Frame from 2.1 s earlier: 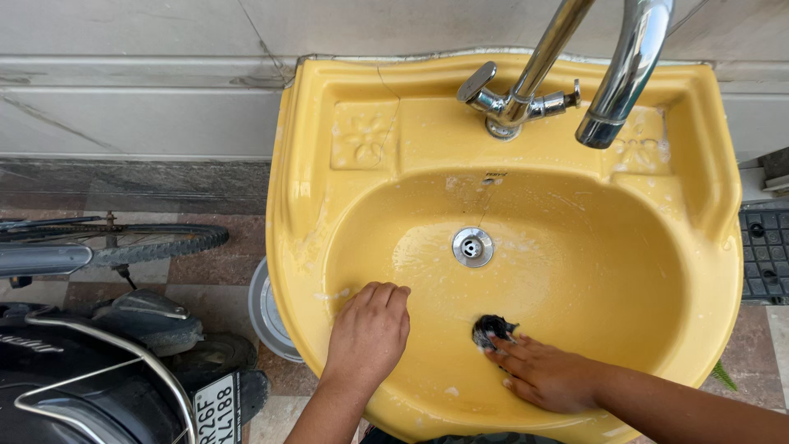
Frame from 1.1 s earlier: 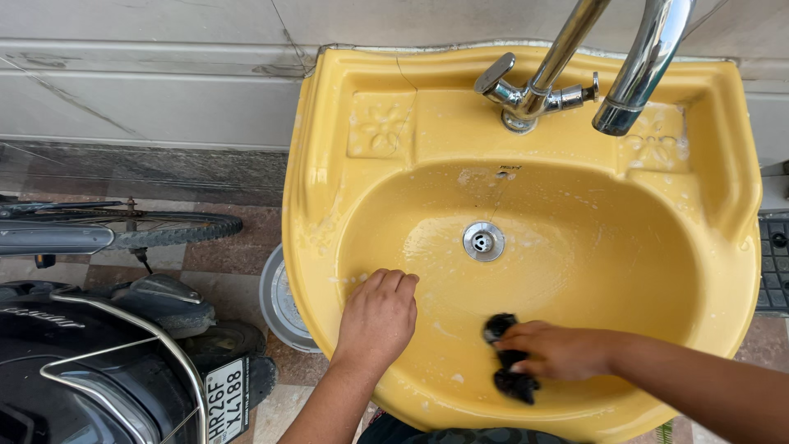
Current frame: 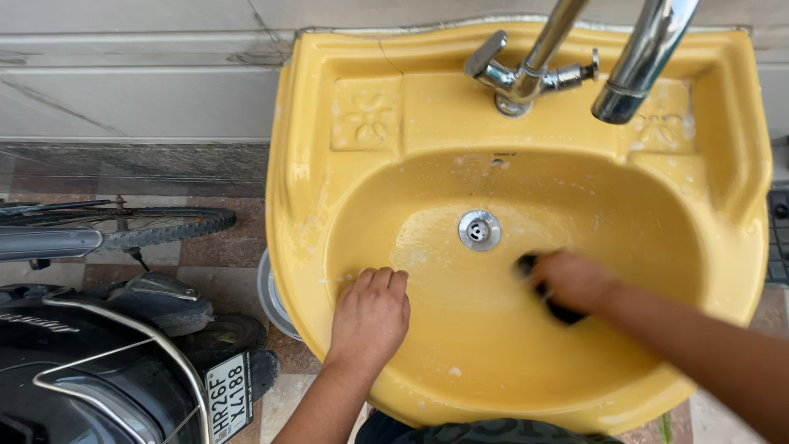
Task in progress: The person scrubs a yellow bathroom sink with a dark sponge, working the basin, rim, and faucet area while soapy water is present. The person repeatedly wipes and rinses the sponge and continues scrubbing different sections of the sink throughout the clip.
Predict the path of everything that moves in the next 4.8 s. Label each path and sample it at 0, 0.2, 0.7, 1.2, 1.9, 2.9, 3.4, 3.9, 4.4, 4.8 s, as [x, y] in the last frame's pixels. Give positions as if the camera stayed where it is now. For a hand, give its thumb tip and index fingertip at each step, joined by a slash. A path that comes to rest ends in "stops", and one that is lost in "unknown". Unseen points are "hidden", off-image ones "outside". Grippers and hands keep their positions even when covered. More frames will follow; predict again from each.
dark scrubbing sponge: [549, 287] [554, 282] [427, 200] [469, 181] [435, 192] [412, 271] [471, 221] [539, 226] [495, 277] [502, 236]
right hand: [548, 290]/[533, 288] [554, 281]/[535, 278] [448, 223]/[439, 217] [480, 209]/[473, 203] [451, 217]/[439, 212] [435, 289]/[417, 283] [484, 225]/[465, 210] [555, 250]/[535, 239] [514, 299]/[500, 299] [507, 262]/[501, 246]

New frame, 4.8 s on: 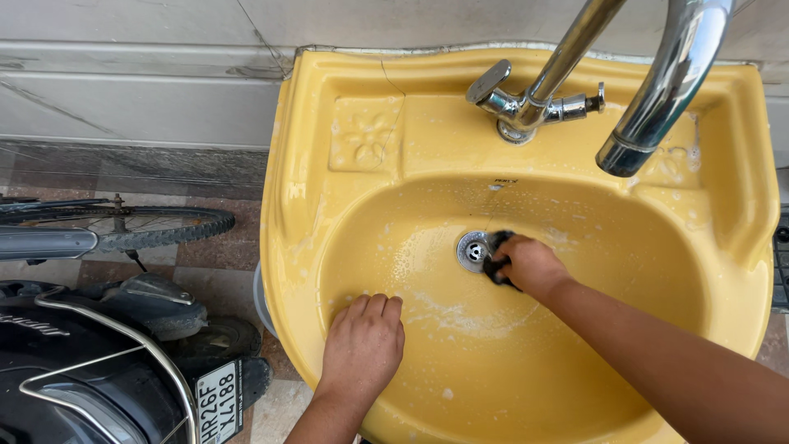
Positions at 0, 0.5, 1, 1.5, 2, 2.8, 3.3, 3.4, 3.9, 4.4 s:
dark scrubbing sponge: [499, 257] [503, 261] [526, 256] [423, 311] [492, 232] [557, 268] [424, 242] [425, 290] [459, 233] [458, 232]
right hand: [503, 283]/[498, 267] [501, 279]/[500, 265] [531, 254]/[524, 245] [448, 325]/[427, 324] [509, 248]/[487, 234] [557, 305]/[555, 298] [432, 256]/[420, 246] [440, 305]/[425, 296] [467, 247]/[453, 231] [478, 252]/[468, 246]

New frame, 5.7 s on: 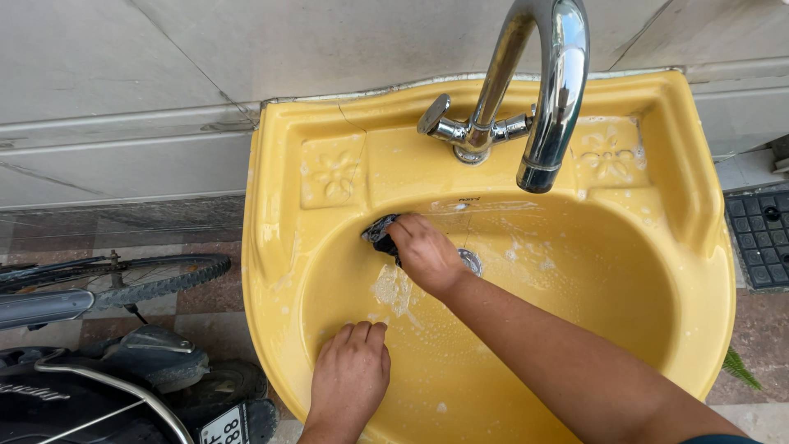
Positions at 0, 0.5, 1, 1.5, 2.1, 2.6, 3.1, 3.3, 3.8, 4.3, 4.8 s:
dark scrubbing sponge: [382, 236] [556, 178] [562, 135] [564, 125] [567, 114] [608, 120] [567, 129] [618, 115] [616, 121] [561, 120] [626, 175]
left hand: [380, 346]/[379, 332] [383, 331]/[383, 305] [384, 204]/[356, 160] [384, 213]/[361, 162] stops
right hand: [412, 245]/[398, 233] [556, 200]/[559, 174] [529, 156]/[533, 144] [506, 164]/[513, 146] [542, 139]/[547, 129] [588, 137]/[600, 123] [563, 156]/[566, 150] [598, 129]/[605, 119] [598, 140]/[601, 130] [550, 152]/[553, 141] [612, 209]/[619, 184]

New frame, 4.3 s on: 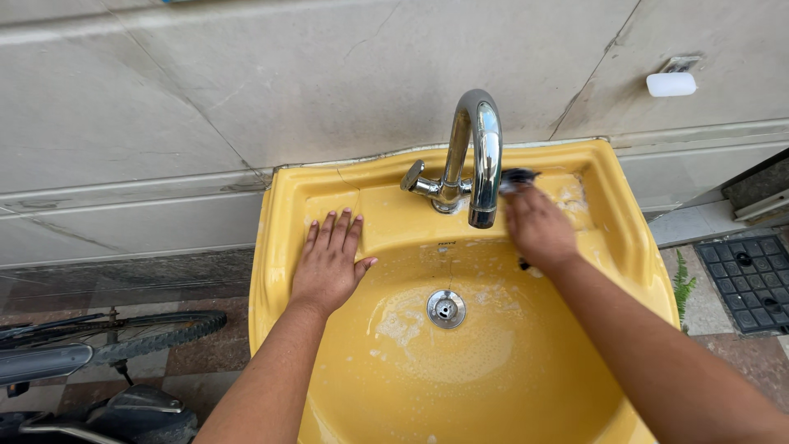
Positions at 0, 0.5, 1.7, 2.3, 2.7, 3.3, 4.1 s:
dark scrubbing sponge: [518, 183] [573, 226] [522, 401] [368, 411] [518, 394] [362, 391] [382, 288]
left hand: [376, 258]/[356, 217] [377, 259]/[356, 219] [326, 292]/[352, 253] [344, 389]/[348, 359] [342, 390]/[347, 366] [332, 389]/[339, 361] [334, 388]/[337, 366]
right hand: [511, 208]/[514, 199] [564, 254]/[569, 233] [509, 402]/[517, 400] [375, 434]/[370, 404] [518, 437]/[526, 426] [374, 427]/[356, 390] [387, 312]/[374, 296]

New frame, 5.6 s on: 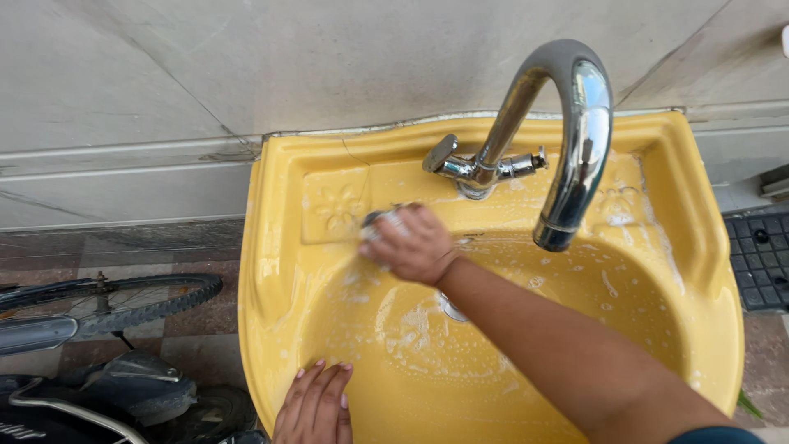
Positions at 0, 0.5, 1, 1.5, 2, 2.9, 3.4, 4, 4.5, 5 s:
dark scrubbing sponge: [382, 223] [473, 190] [517, 202] [397, 206] [412, 202] [438, 194] [315, 183] [454, 270] [445, 295] [347, 142]
left hand: [339, 394]/[343, 367] [340, 395]/[344, 369] [336, 398]/[345, 369] [336, 404]/[345, 368] [338, 398]/[344, 370] [347, 398]/[344, 368] [345, 397]/[344, 368] [438, 353]/[398, 299] [459, 303]/[441, 269] [357, 151]/[337, 127]
right hand: [379, 251]/[373, 240] [443, 209]/[449, 207] [509, 214]/[516, 207] [380, 227]/[384, 221] [525, 203]/[529, 200] [433, 213]/[428, 199] [311, 212]/[311, 199] [470, 227]/[451, 233] [475, 297]/[465, 291] [624, 355]/[629, 326]

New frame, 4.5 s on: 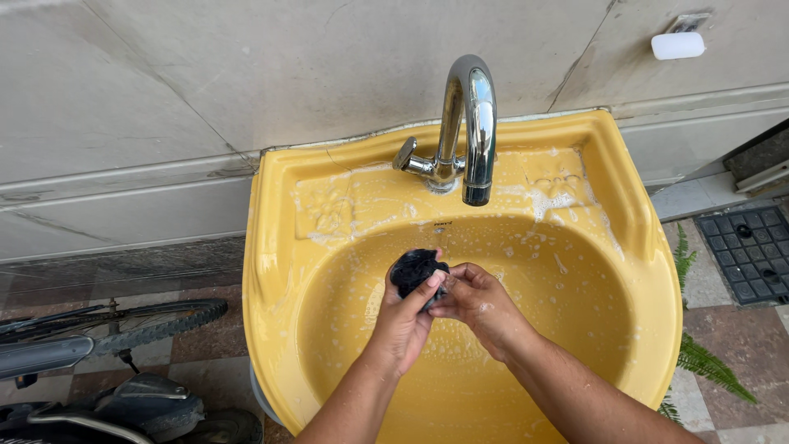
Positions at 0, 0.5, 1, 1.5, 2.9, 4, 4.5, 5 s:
dark scrubbing sponge: [418, 275] [333, 155] [320, 153] [324, 153] [298, 153] [351, 148] [363, 138] [296, 150]
left hand: [426, 276]/[414, 255] [341, 161]/[324, 142] [323, 172]/[331, 146] [331, 173]/[333, 150] [304, 175]/[312, 154] [355, 172]/[358, 160] [358, 160]/[366, 149] [309, 169]/[311, 154]
right hand: [443, 275]/[439, 276] [576, 322]/[582, 299] [579, 339]/[588, 314] [584, 338]/[595, 312] stops

